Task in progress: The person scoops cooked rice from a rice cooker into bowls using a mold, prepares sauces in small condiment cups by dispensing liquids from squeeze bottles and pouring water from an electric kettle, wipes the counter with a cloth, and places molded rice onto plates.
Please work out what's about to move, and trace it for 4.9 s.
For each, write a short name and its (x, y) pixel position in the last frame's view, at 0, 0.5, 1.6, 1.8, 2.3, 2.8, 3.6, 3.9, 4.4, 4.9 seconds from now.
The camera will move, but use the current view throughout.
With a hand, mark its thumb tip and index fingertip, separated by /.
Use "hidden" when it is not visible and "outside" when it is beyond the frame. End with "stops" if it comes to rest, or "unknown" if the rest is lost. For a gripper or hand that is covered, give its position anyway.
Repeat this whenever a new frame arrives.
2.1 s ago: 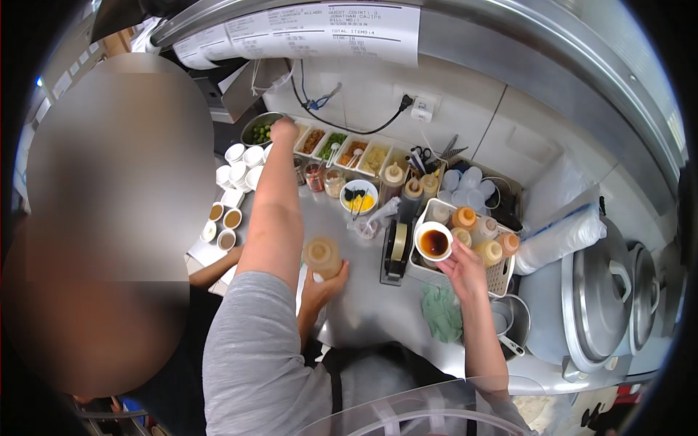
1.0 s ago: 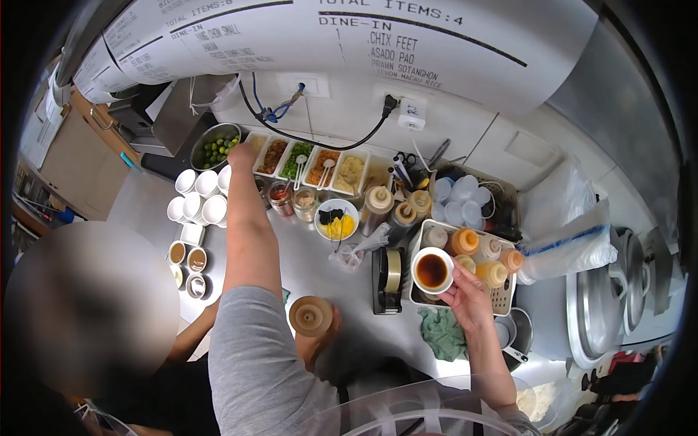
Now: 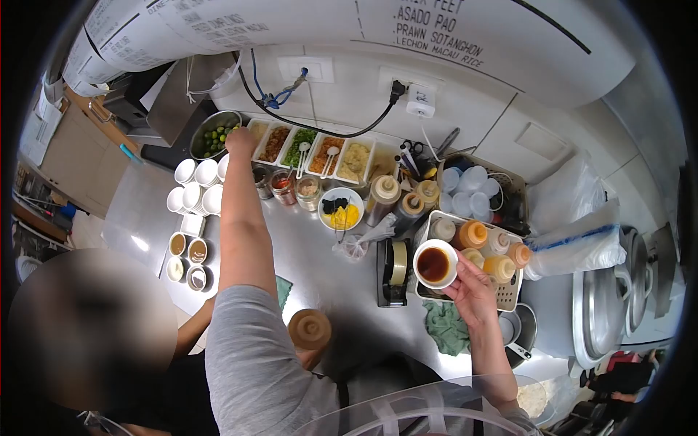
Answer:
small white cup of dark sauce: (435, 264) (438, 264) (442, 262) (439, 261) (429, 295) (454, 320) (494, 305) (484, 294) (480, 310) (489, 344)
pinch of ginger strips: hidden hidden hidden hidden (442, 272) (451, 323) (490, 308) (480, 298) (476, 314) (484, 349)
left hand: (248, 137)/(244, 135) (241, 131)/(239, 129) (240, 132)/(234, 131) (237, 133)/(233, 127) (427, 280)/(423, 268) (467, 332)/(474, 315) unknown
right hand: (463, 264)/(451, 251) (465, 265)/(454, 252) (469, 265)/(457, 250) (468, 265)/(455, 249) (460, 296)/(446, 278) (483, 322)/(471, 302) (517, 311)/(508, 295) (509, 302)/(499, 286) (508, 316)/(496, 297) (516, 346)/(503, 328)

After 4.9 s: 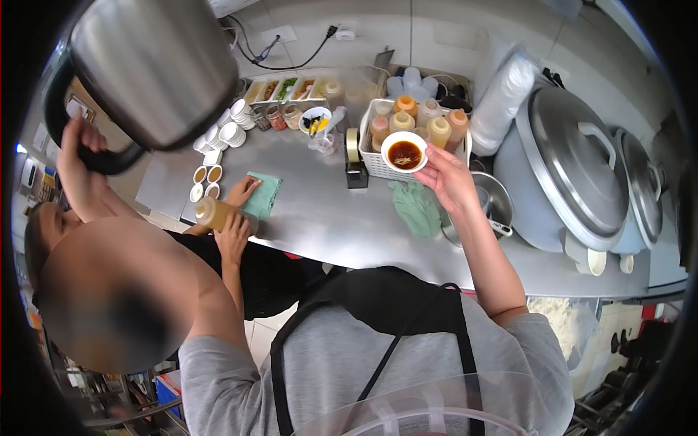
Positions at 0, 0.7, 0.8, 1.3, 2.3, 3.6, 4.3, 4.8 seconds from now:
small white cup of dark sauce: (405, 153) (443, 178) (440, 178) (437, 178) (409, 163) (348, 128) (354, 125) (367, 152)
stainless electric kettle: (147, 74) (322, 204) (319, 206) (319, 209) (306, 173) (124, 5) hidden hidden
pinch of ginger strips: (402, 159) (415, 188) (412, 187) (409, 186) (405, 176) (385, 156) (379, 153) hidden
left hand: (79, 113)/(81, 129) (282, 209)/(279, 195) (284, 210)/(281, 196) (287, 207)/(285, 193) (236, 191)/(229, 192) unknown
right hand: (430, 150)/(419, 143) (442, 176)/(429, 169) (439, 176)/(426, 170) (435, 175)/(424, 169) (431, 165)/(421, 160) (405, 149)/(401, 146) (401, 146)/(397, 143) (397, 159)/(391, 154)

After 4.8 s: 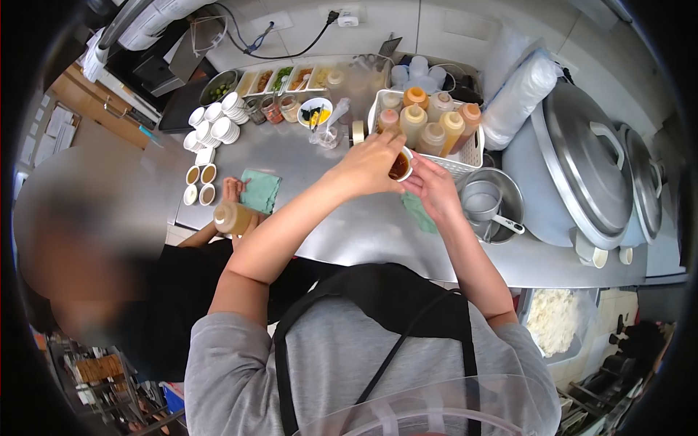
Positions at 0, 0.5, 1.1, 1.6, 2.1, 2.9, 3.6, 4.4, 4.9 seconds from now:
small white cup of dark sauce: (399, 165) (356, 156) (235, 129) (217, 146) (228, 155) (221, 163) stops
crumpled green cloth: (419, 213) (419, 213) (420, 192) (419, 191) (400, 212) (409, 206) (436, 243) stops
left hand: (399, 181)/(400, 139) (359, 173)/(352, 140) (243, 144)/(232, 122) (227, 157)/(214, 142) (239, 165)/(224, 149) (407, 197)/(409, 190) unknown
right hand: (415, 160)/(406, 153) (409, 182)/(405, 176) (415, 211)/(418, 201) (407, 202)/(413, 193) (386, 226)/(381, 205) (420, 181)/(412, 175) (538, 156)/(544, 134) unknown

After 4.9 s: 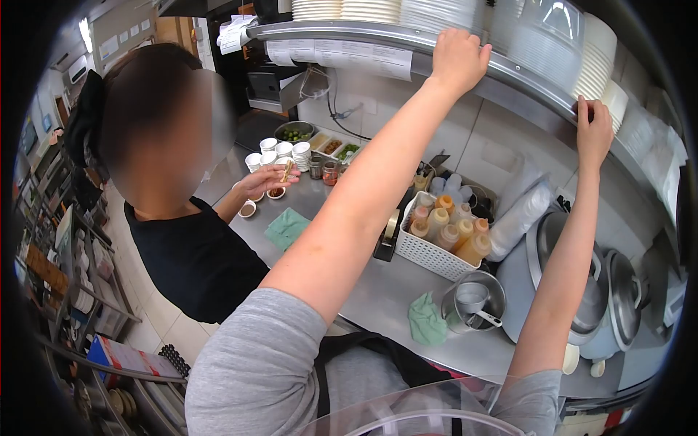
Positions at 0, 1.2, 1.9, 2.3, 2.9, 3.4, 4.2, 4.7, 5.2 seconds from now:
crumpled green cloth: (428, 319) (428, 319) (428, 319) (428, 319) (428, 319) (411, 300) (379, 273) (359, 255) hidden
right hand: (581, 97)/(586, 109) (584, 100)/(587, 105) (584, 101)/(586, 105) (584, 101)/(586, 106) (489, 219)/(491, 213) (404, 307)/(411, 288) (323, 270)/(325, 248) (342, 268)/(346, 250) unknown

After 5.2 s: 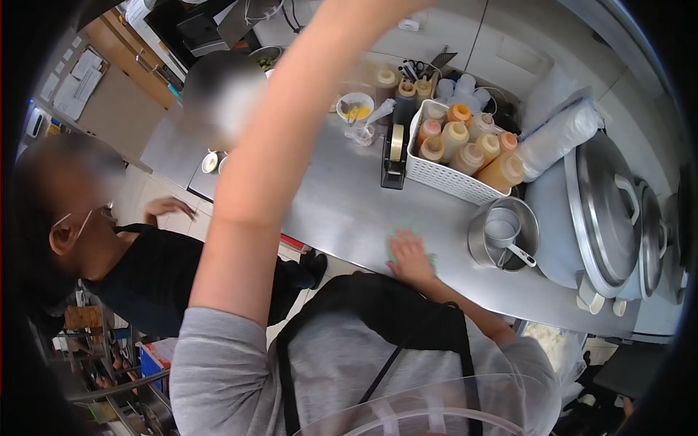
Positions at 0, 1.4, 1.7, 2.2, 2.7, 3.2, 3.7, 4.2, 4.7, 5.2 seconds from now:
crumpled green cloth: hidden (355, 172) (319, 124) (358, 149) (431, 262) (514, 328) (543, 306) (575, 328) (555, 306) (449, 220)
small clear plastic bag with sauce cup: (364, 130) (321, 155) (299, 196) (312, 193) (357, 152) (373, 145) stops
steel pot holding a rice mold and scoop: (503, 232) (503, 232) (503, 232) (503, 232) (503, 232) (503, 232) (503, 232) (502, 232) (469, 245) (365, 267)

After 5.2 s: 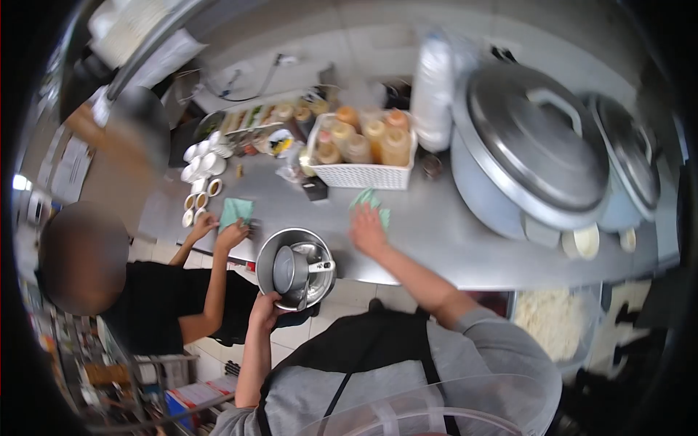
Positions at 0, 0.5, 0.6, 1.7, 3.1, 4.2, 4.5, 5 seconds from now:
crumpled green cloth: (370, 210) (398, 244) (462, 245) (463, 257) stops
steel pot holding a rice mold and scoop: (296, 268) (315, 262) (341, 254) (409, 223) stops
left hand: (279, 295)/(279, 282) (297, 288)/(296, 270) (320, 279)/(322, 261) (478, 283)/(483, 275) unknown
right hand: (351, 233)/(353, 213) (394, 261)/(388, 249) (460, 265)/(460, 250) (523, 392)/(535, 390) unknown

